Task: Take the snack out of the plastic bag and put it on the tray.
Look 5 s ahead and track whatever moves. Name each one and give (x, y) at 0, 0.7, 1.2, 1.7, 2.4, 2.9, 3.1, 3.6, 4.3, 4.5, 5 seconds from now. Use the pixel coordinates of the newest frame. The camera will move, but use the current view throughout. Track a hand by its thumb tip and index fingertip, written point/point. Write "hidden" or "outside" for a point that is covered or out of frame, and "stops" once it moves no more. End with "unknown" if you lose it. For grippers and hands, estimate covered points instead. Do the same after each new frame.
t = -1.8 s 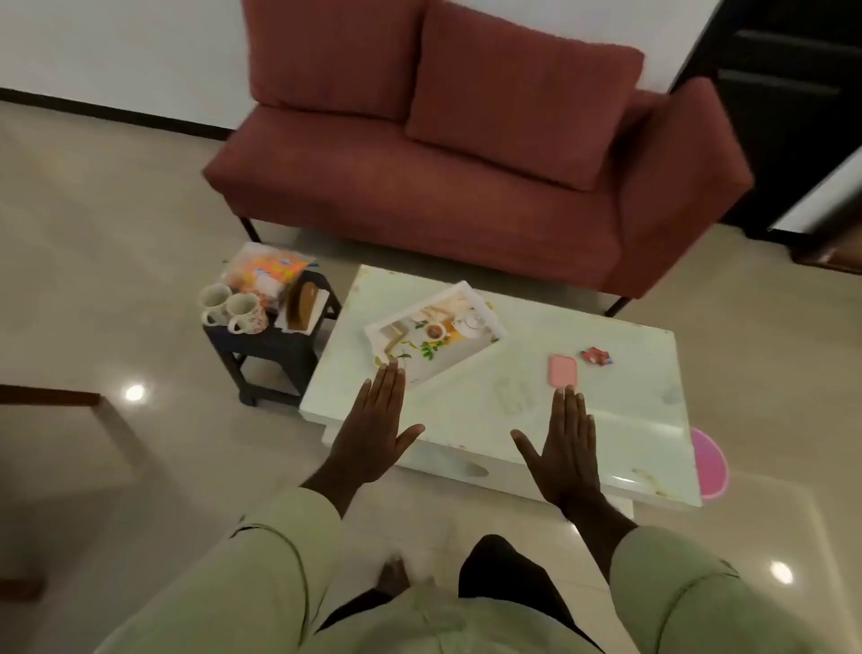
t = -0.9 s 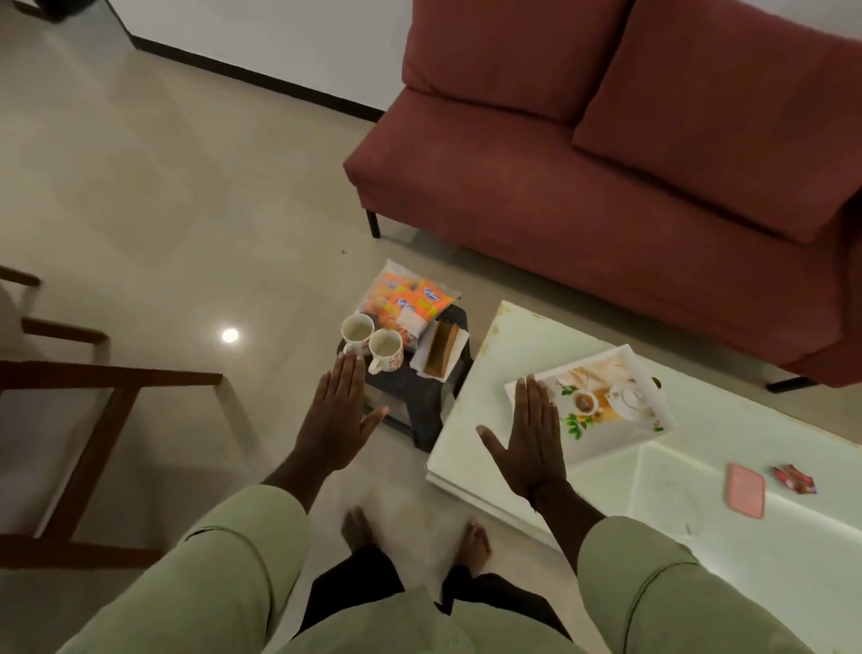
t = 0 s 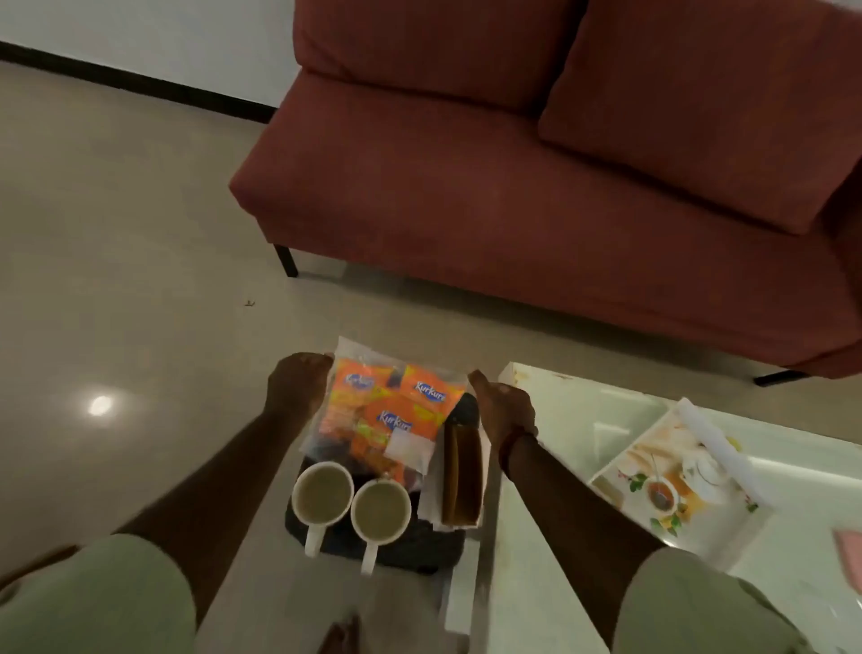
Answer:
clear zip bag with blue seal: (387, 411) (398, 369) (507, 354) (761, 622) outside outside outside outside outside outside outside
orange Kurkure snack packet: (430, 394) (431, 376) (667, 535) outside outside hidden hidden hidden hidden hidden hidden
orange Kurkure snack packet: (392, 434) (394, 409) (503, 645) hidden hidden hidden hidden hidden hidden hidden hidden
orange Kurkure snack packet: (356, 388) (363, 360) (342, 432) outside outside hidden hidden hidden hidden hidden hidden
left hand: (330, 357)/(333, 380) (324, 346)/(331, 350) outside/(43, 341) unknown
right hand: (473, 371)/(471, 407) (460, 349)/(463, 359) unknown

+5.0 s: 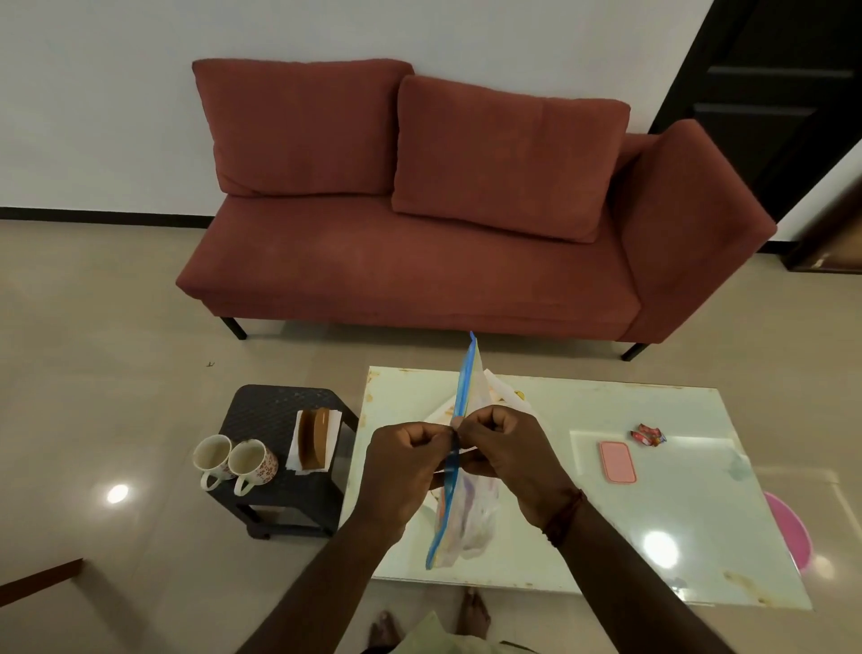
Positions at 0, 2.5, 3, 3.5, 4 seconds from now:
clear zip bag with blue seal: (462, 458) hidden hidden (480, 455) (433, 433)
orange Kurkure snack packet: hidden hidden hidden (468, 398) (598, 283)
orange Kurkure snack packet: hidden hidden hidden (460, 498) (404, 490)
right hand: (457, 415)/(459, 430) (456, 449)/(461, 393) unknown

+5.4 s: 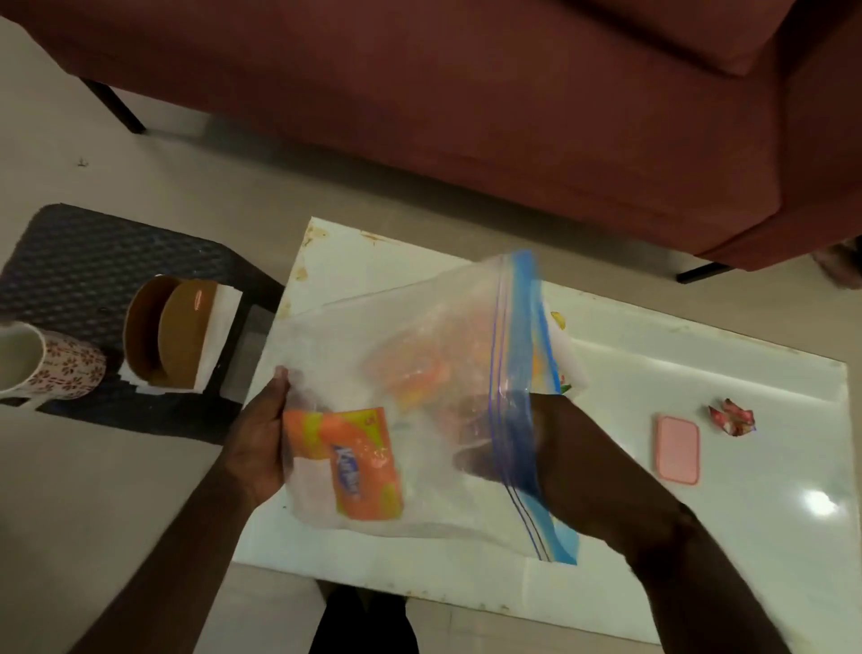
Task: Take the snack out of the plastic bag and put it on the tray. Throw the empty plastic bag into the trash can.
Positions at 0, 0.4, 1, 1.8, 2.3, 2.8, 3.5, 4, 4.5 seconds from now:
clear zip bag with blue seal: (424, 405) (456, 451) (332, 402) (403, 465) (493, 597) outside outside outside outside
orange Kurkure snack packet: (346, 461) (411, 437) (502, 403) (493, 411) stops
left hand: (281, 368)/(320, 368) (323, 375)/(348, 385) (192, 412)/(229, 402) (349, 501)/(385, 509) outside/(521, 648) outside outside outside outside

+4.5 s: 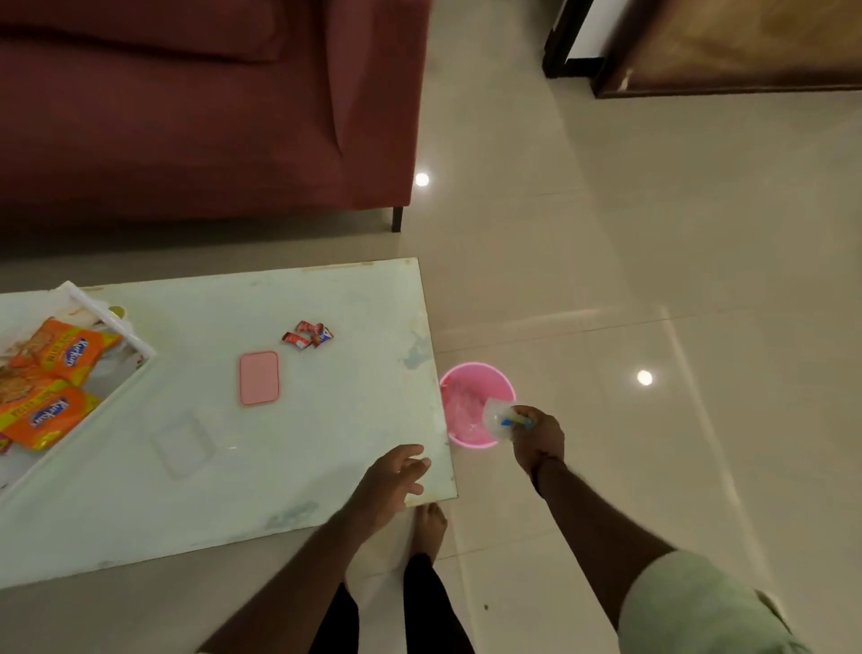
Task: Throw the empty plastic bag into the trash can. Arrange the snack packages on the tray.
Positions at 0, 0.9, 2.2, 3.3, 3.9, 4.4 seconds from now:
clear zip bag with blue seal: (504, 419) (473, 409) (473, 409) hidden hidden hidden
orange Kurkure snack packet: (65, 349) (65, 349) (65, 349) (65, 349) (57, 348) (33, 314)
left hand: (427, 459)/(427, 449) (409, 472)/(410, 466) outside outside outside/(11, 352) (14, 343)/(26, 344)
right hand: (515, 431)/(510, 415) (495, 409)/(500, 390) (189, 465)/(222, 395) outside/(51, 354) (69, 360)/(83, 364) (52, 298)/(65, 295)

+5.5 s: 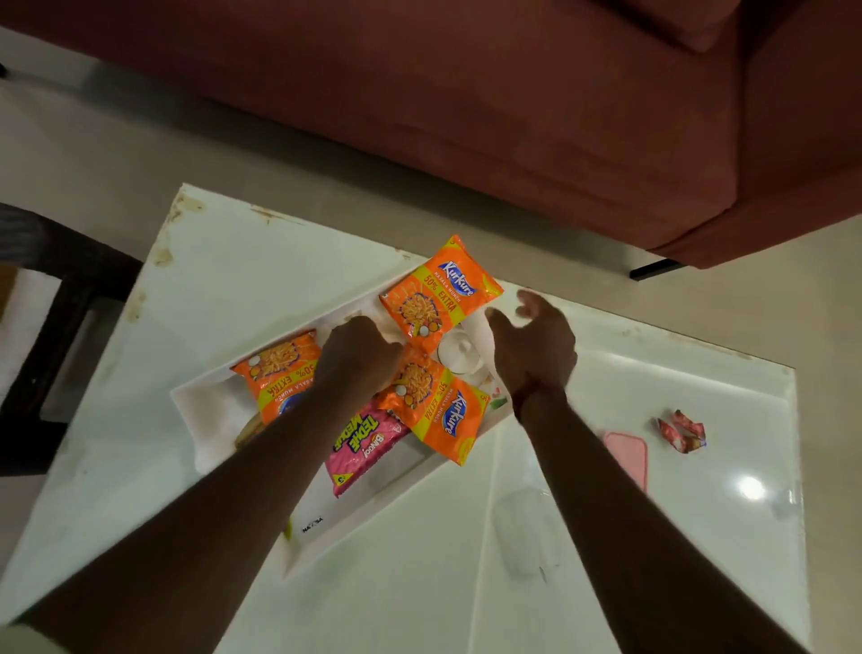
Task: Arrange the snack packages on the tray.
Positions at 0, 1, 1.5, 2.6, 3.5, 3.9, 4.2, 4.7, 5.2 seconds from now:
orange Kurkure snack packet: (434, 403) (481, 366) (483, 362) (503, 349) stops
orange Kurkure snack packet: (280, 378) (280, 378) (280, 378) (397, 336) (400, 318) stops
pink and green snack packet: (361, 442) (361, 442) (361, 442) (361, 442) (361, 442) (356, 423) (385, 434) (431, 389) (442, 393)
left hand: (399, 340)/(375, 350) (454, 401)/(449, 402) (468, 402)/(440, 401) (322, 348)/(340, 355) (366, 366)/(377, 375) (318, 390)/(310, 395) (344, 440)/(347, 450) (428, 447)/(425, 421) (395, 473)/(373, 429)
right hand: (493, 303)/(515, 291) (525, 367)/(522, 353) (500, 355)/(537, 325) (422, 351)/(420, 351) (448, 289)/(468, 277) (347, 459)/(354, 462) (411, 457)/(411, 447) (478, 380)/(469, 367) (488, 421)/(512, 367)

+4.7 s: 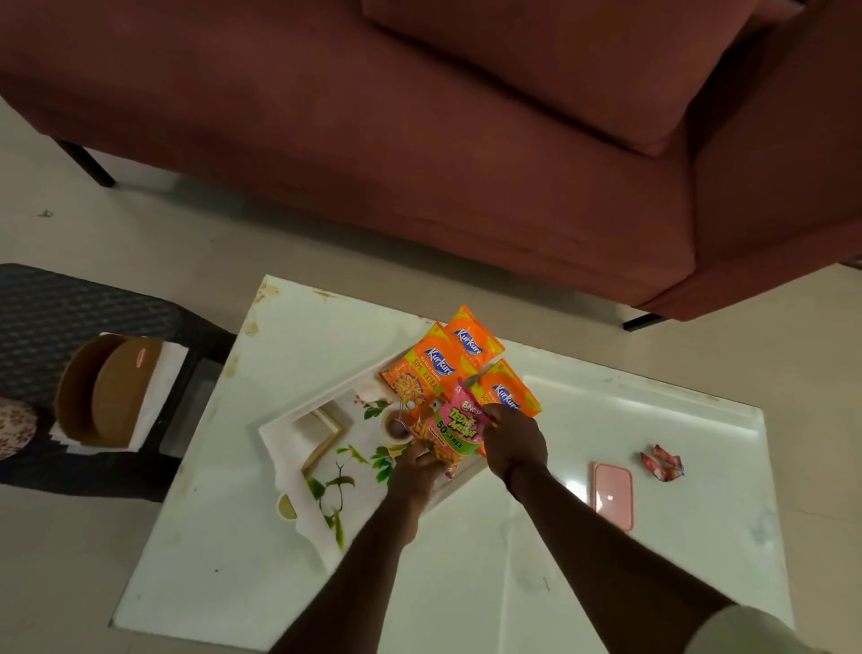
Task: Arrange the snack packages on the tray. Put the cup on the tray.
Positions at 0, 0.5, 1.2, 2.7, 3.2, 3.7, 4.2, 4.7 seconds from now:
left hand: (450, 469)/(447, 451) (426, 489)/(407, 458) (396, 645)/(363, 514) outside outside outside outside outside
right hand: (486, 418)/(479, 409) (495, 449)/(511, 408) (520, 648)/(593, 548) outside outside outside outside outside

